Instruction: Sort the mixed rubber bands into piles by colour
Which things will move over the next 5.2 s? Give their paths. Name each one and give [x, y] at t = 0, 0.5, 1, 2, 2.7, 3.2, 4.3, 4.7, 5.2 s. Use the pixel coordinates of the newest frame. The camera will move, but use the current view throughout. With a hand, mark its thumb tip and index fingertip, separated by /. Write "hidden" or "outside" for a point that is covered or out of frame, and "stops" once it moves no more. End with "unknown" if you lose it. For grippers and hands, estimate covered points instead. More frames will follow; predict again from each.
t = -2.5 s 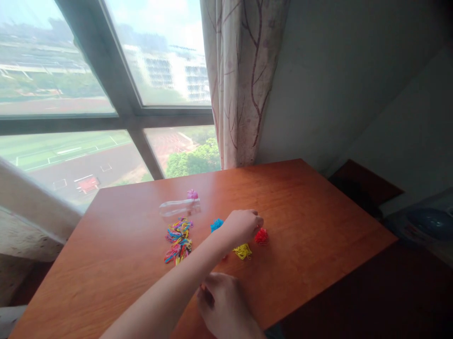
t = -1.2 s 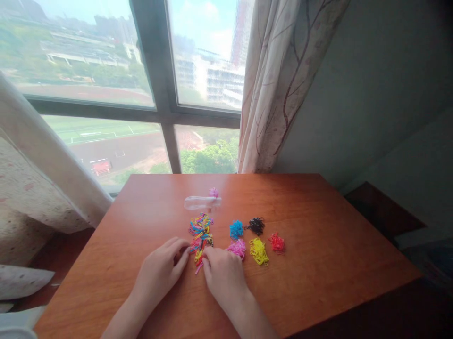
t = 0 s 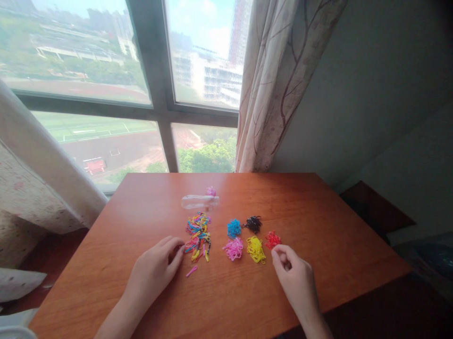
yellow rubber band: [207, 254] [207, 254] [207, 254] [207, 254] hidden hidden [205, 257] [245, 257] [265, 253]
left hand: [183, 249]/[185, 251] [184, 250]/[185, 251] [185, 252]/[186, 253] [186, 253]/[186, 256] [269, 235]/[269, 237] [261, 229]/[261, 230] [183, 237]/[182, 241] stops
right hand: [275, 252]/[273, 257] [286, 243]/[283, 247] [253, 263]/[248, 270] [218, 275]/[216, 285] [222, 280]/[217, 285] [219, 277]/[218, 286] [213, 263]/[209, 269] [251, 264]/[247, 269] [271, 259]/[268, 263]

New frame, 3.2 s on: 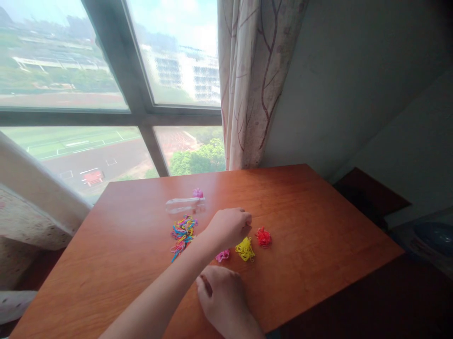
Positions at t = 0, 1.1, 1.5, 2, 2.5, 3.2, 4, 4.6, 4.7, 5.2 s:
yellow rubber band: hidden [190, 262] [231, 258] [254, 251] [251, 254] hidden hidden hidden hidden hidden
pink rubber band: [177, 278] [177, 278] [177, 278] [177, 278] [177, 278] [177, 278] [196, 267] [221, 256] [221, 257] hidden
left hand: [247, 227]/[248, 229] [167, 244]/[167, 248] [168, 245]/[169, 250] [168, 245]/[169, 249] [167, 246]/[169, 250] [167, 250]/[167, 256] [168, 252]/[168, 257] stops
right hand: [206, 281]/[205, 291] [200, 268]/[196, 274] [236, 265]/[235, 270] [259, 257]/[258, 261] [257, 258]/[255, 261] [191, 283]/[186, 280] [203, 270]/[200, 278] [225, 256]/[225, 264] [224, 256]/[224, 265] [202, 276]/[199, 286]

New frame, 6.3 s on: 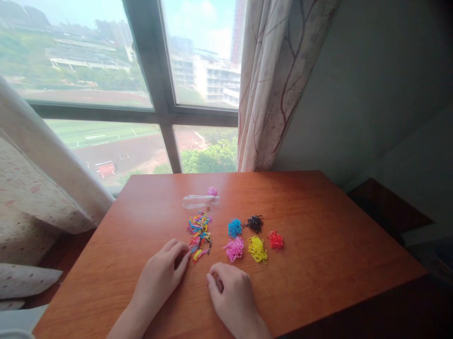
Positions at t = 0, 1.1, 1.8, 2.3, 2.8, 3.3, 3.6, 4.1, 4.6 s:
red rubber band: hidden hidden hidden hidden hidden [204, 260] [206, 267] [280, 244] hidden
left hand: [189, 254]/[189, 257] [215, 221]/[214, 225] [190, 236]/[190, 241] [189, 238]/[190, 243] [190, 239]/[190, 245] [189, 240]/[191, 245] [189, 240]/[192, 245] [188, 242]/[191, 247] [185, 243]/[189, 248]
right hand: [215, 276]/[212, 284] [217, 275]/[213, 282] [214, 267]/[210, 252] [202, 263]/[195, 256] [205, 262]/[196, 264] [208, 269]/[204, 274] [211, 269]/[208, 277] [283, 246]/[283, 250] [280, 244]/[279, 245]

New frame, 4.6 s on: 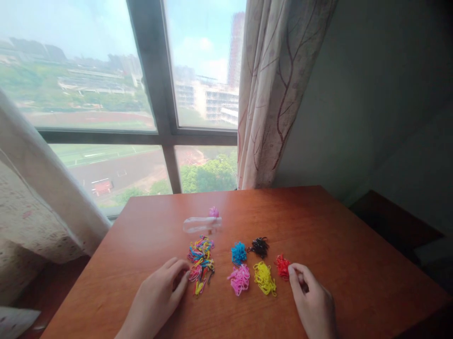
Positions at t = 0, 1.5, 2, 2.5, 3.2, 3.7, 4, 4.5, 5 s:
black rubber band: [210, 279] [210, 279] [210, 279] [261, 244] hidden hidden hidden hidden hidden
yellow rubber band: [198, 288] [198, 288] [198, 288] [198, 288] [198, 288] [198, 288] [198, 288] [205, 305] [208, 298]
yellow rubber band: [201, 287] [201, 287] [201, 287] [201, 287] [201, 287] [201, 287] [201, 287] [207, 302] [211, 299]
left hand: [186, 274]/[190, 279] [191, 290]/[193, 297] [191, 290]/[194, 297] [191, 292]/[194, 298] [190, 293]/[194, 298] [192, 296]/[195, 304] [193, 297]/[195, 304] [201, 304]/[201, 313] [201, 301]/[203, 310]
right hand: [289, 271]/[288, 272] [214, 290]/[213, 280] [218, 286]/[211, 288] [265, 247]/[260, 251] [246, 273]/[240, 274] [220, 306]/[215, 317] [219, 306]/[212, 309] [217, 306]/[210, 311] [218, 306]/[211, 314]

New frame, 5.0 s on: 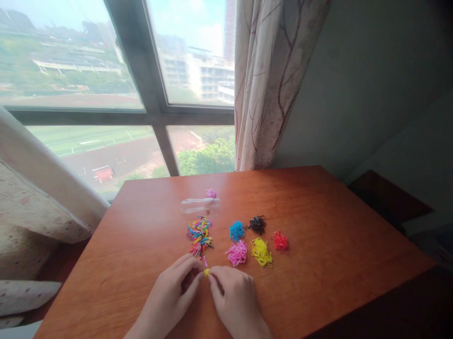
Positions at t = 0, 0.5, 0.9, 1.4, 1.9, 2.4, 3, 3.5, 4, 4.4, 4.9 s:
yellow rubber band: [205, 272] [196, 258] [202, 257] hidden hidden hidden hidden hidden hidden hidden hidden
yellow rubber band: [208, 272] [209, 270] [208, 272] [208, 273] [207, 273] [207, 274] [262, 266] [268, 260] hidden hidden hidden
left hand: [200, 274]/[201, 281] [193, 262]/[193, 267] [200, 260]/[199, 265] [254, 245]/[257, 251] [239, 240]/[242, 244] [192, 265]/[195, 264] [186, 264]/[189, 262] [186, 265]/[190, 264] [186, 266]/[191, 265] [187, 265]/[190, 268] [188, 267]/[190, 272]
right hand: [216, 278]/[210, 284] [220, 275]/[215, 284] [219, 278]/[216, 288] [219, 287]/[213, 291] [218, 280]/[215, 287] [219, 279]/[214, 288] [269, 276]/[264, 274] [276, 261]/[272, 260] [256, 271]/[249, 268] [221, 278]/[214, 279] [212, 267]/[208, 277]

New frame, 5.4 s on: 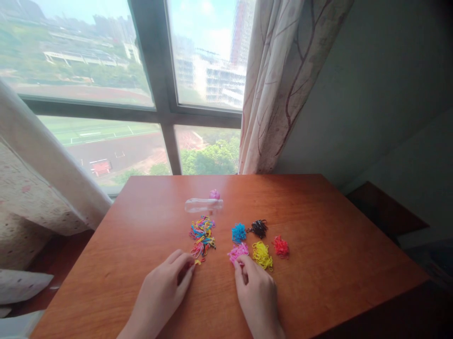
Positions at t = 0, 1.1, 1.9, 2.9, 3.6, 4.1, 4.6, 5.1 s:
red rubber band: hidden [202, 259] [269, 264] hidden hidden hidden hidden hidden
yellow rubber band: [197, 262] [197, 262] [198, 262] [214, 264] [269, 250] hidden hidden hidden
left hand: [192, 266]/[193, 272] [190, 266]/[193, 269] [192, 265]/[192, 271] [205, 268]/[206, 272] [261, 261]/[263, 265] [244, 256]/[244, 260] [191, 243]/[193, 243] [190, 246]/[194, 243]
right hand: [241, 262]/[236, 266] [210, 270]/[205, 266] [266, 264]/[263, 268] [275, 258]/[269, 261] [282, 257]/[275, 257] [281, 257]/[274, 258] [240, 277]/[232, 278] [215, 249]/[211, 234]

